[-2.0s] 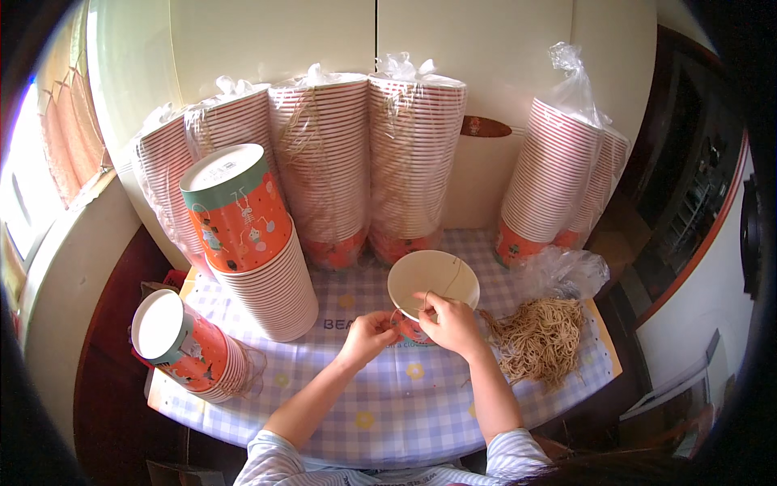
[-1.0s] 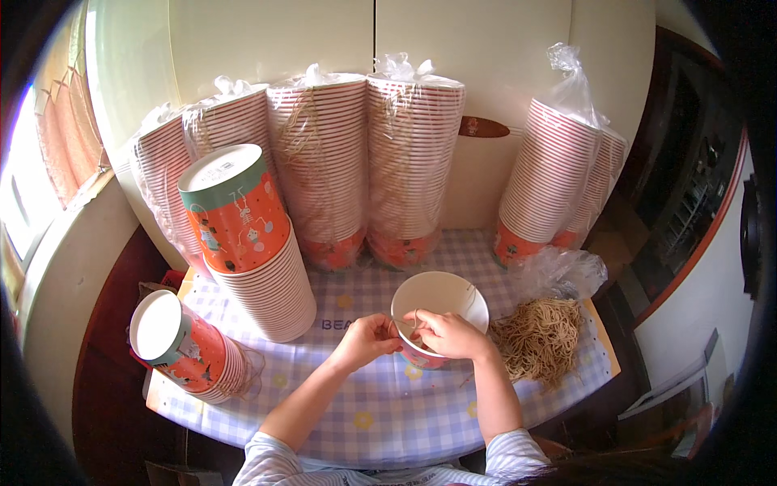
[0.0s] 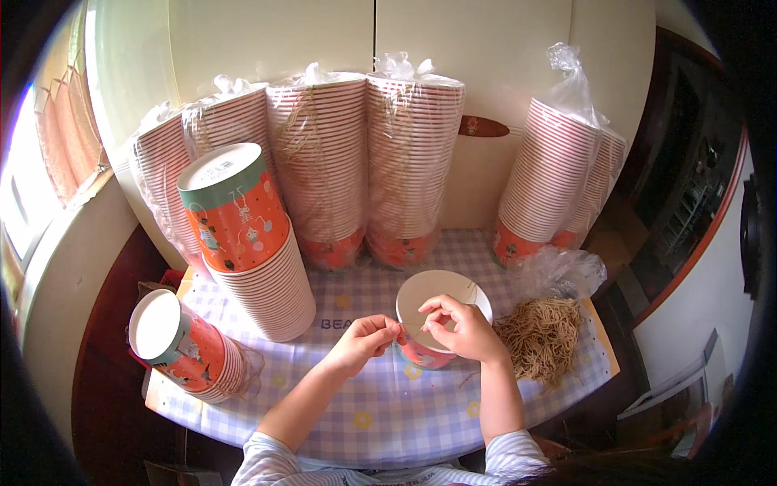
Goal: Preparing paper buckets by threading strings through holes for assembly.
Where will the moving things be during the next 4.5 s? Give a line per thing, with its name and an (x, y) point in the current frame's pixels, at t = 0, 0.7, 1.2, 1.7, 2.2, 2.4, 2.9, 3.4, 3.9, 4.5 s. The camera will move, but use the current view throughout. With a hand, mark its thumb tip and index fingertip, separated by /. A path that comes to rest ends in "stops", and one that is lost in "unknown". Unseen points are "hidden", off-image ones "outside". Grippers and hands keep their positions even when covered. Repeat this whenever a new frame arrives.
right hand: (429, 325)/(424, 313) (412, 328)/(409, 312) (411, 334)/(412, 325) (418, 331)/(420, 326) (419, 331)/(420, 325) (418, 331)/(421, 326) (416, 330)/(419, 326) (420, 341)/(422, 324) (413, 337)/(415, 324) (411, 333)/(416, 329)

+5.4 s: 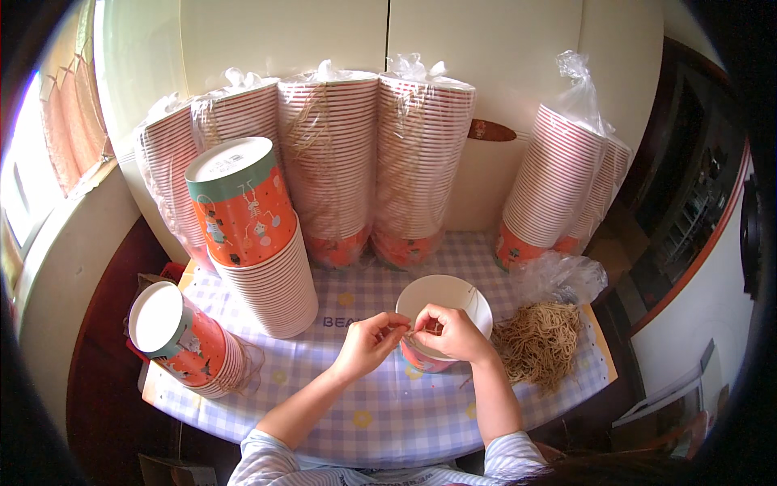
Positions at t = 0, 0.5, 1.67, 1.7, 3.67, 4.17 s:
left hand: (403, 330)/(404, 323) (404, 333)/(404, 326) (418, 343)/(413, 337) (418, 342)/(412, 338) (410, 333)/(411, 333) (411, 335)/(413, 334)

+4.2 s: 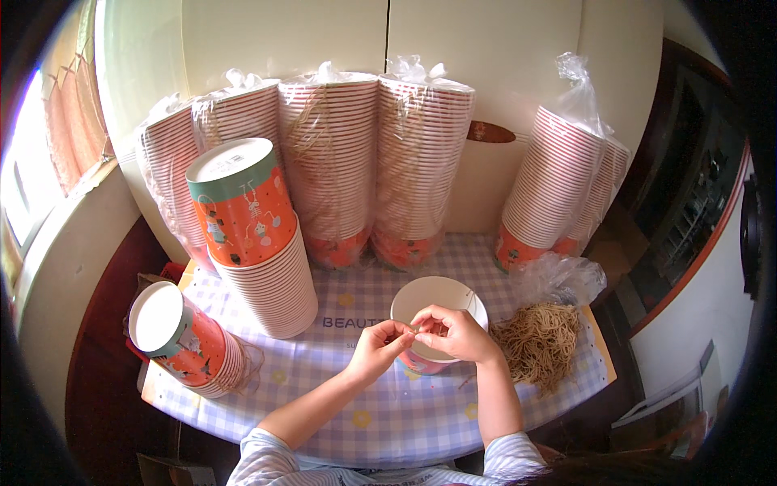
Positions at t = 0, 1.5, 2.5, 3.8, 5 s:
orange paper bucket with green band: (438, 321) (436, 322) (437, 328) (429, 336) (429, 337)
left hand: (410, 335)/(412, 335) (399, 327)/(398, 329) (410, 339)/(409, 335) (394, 334)/(392, 326) (395, 332)/(390, 326)
right hand: (418, 336)/(417, 327) (421, 331)/(421, 328) (414, 328)/(413, 326) (405, 332)/(404, 329) (398, 343)/(397, 333)

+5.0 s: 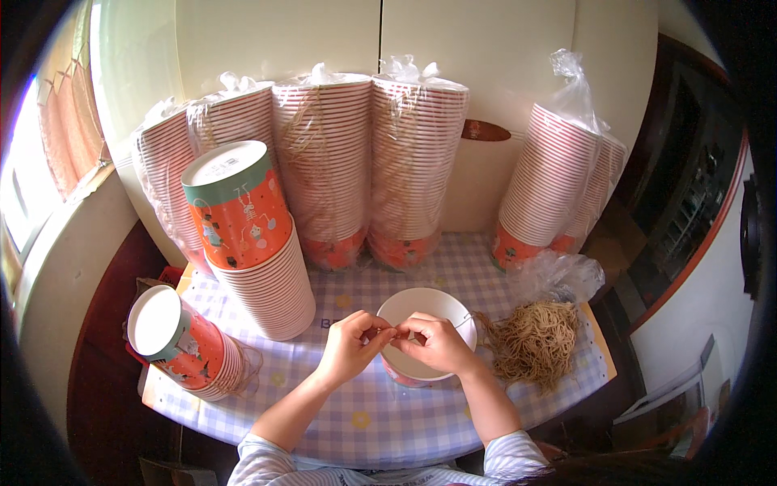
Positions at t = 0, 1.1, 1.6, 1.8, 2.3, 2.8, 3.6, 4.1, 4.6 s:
orange paper bucket with green band: (426, 337) (427, 336) (426, 337) (426, 335) (425, 336) (427, 336) (407, 321) (379, 305) (378, 302)
tan twine string: (397, 334) (396, 337) (401, 335) (402, 337) (407, 335) (424, 320) (389, 361) (380, 347) (374, 350)
left hand: (392, 333)/(387, 327) (387, 329)/(382, 325) (391, 336)/(388, 328) (398, 344)/(397, 335) (393, 344)/(391, 338) (387, 340)/(385, 334) (367, 371)/(361, 369) (370, 360)/(370, 354) (375, 364)/(380, 357)
right hand: (396, 343)/(395, 333) (410, 332)/(413, 329) (409, 333)/(411, 332) (407, 334)/(408, 330) (413, 329)/(418, 313) (454, 304)/(462, 291) (392, 389)/(394, 368) (387, 364)/(388, 362) (386, 367)/(388, 364)

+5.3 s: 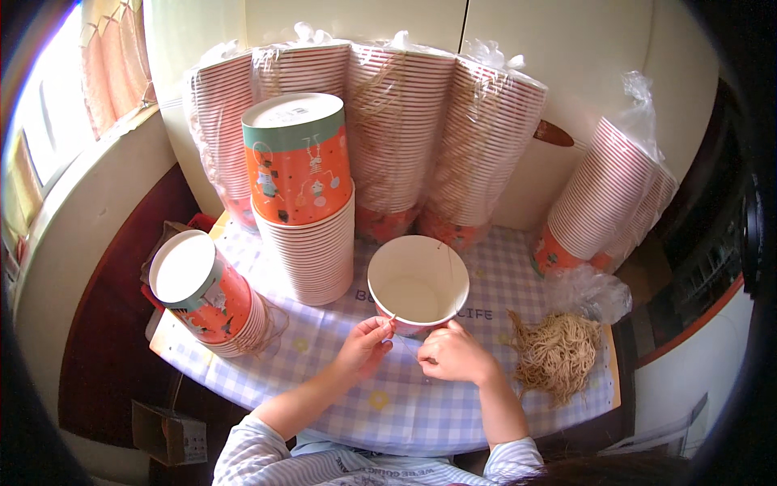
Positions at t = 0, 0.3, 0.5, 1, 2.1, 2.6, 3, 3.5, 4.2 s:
orange paper bucket with green band: (418, 284) (417, 285) (410, 284) (410, 285) (418, 291) (418, 295) (414, 299) (363, 395) (215, 314)
tan twine string: (410, 337) (401, 335) (398, 331) (398, 332) (438, 332) (446, 322) (431, 317) (385, 343) hidden
left hand: (388, 325)/(388, 327) (389, 326)/(391, 329) (391, 327)/(394, 329) (395, 330)/(393, 330) (388, 328)/(384, 330) (384, 322)/(379, 322) (376, 316)/(371, 312) (330, 344)/(331, 298) (215, 333)/(160, 291)
right hand: (426, 362)/(429, 362) (408, 359)/(411, 349) (398, 359)/(399, 349) (403, 352)/(406, 354) (398, 369)/(400, 371) (404, 365)/(410, 366) (428, 341)/(438, 332) (435, 336)/(435, 330) (256, 236)/(245, 242)

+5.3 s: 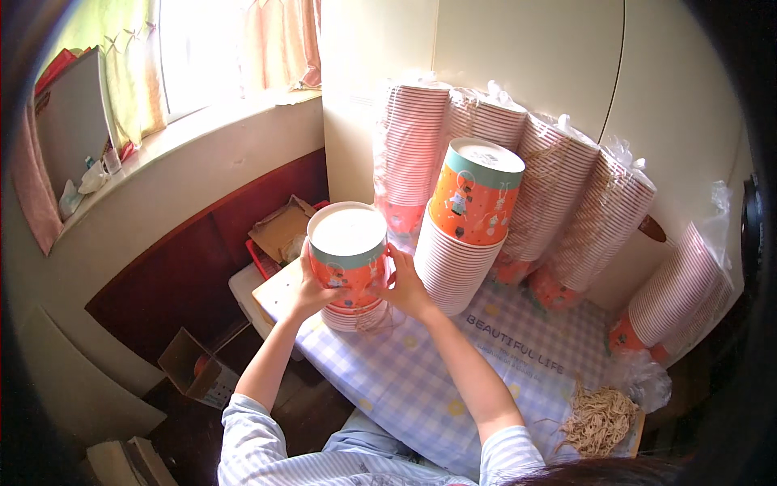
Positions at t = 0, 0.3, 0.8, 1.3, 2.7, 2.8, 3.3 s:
orange paper bucket with green band: (476, 192) (476, 192) (476, 192) (476, 192) (476, 194) (476, 193) (496, 159)
left hand: (350, 291)/(309, 236) (347, 292)/(310, 237) (348, 295)/(310, 241) (345, 301)/(308, 248) (479, 201)/(475, 157) (482, 194)/(470, 158) (491, 155)/(471, 120)
right hand: (371, 288)/(392, 242) (369, 287)/(392, 245) (368, 292)/(391, 250) (366, 296)/(389, 254) (456, 379)/(461, 364) (458, 378)/(464, 361) (456, 380)/(459, 366)

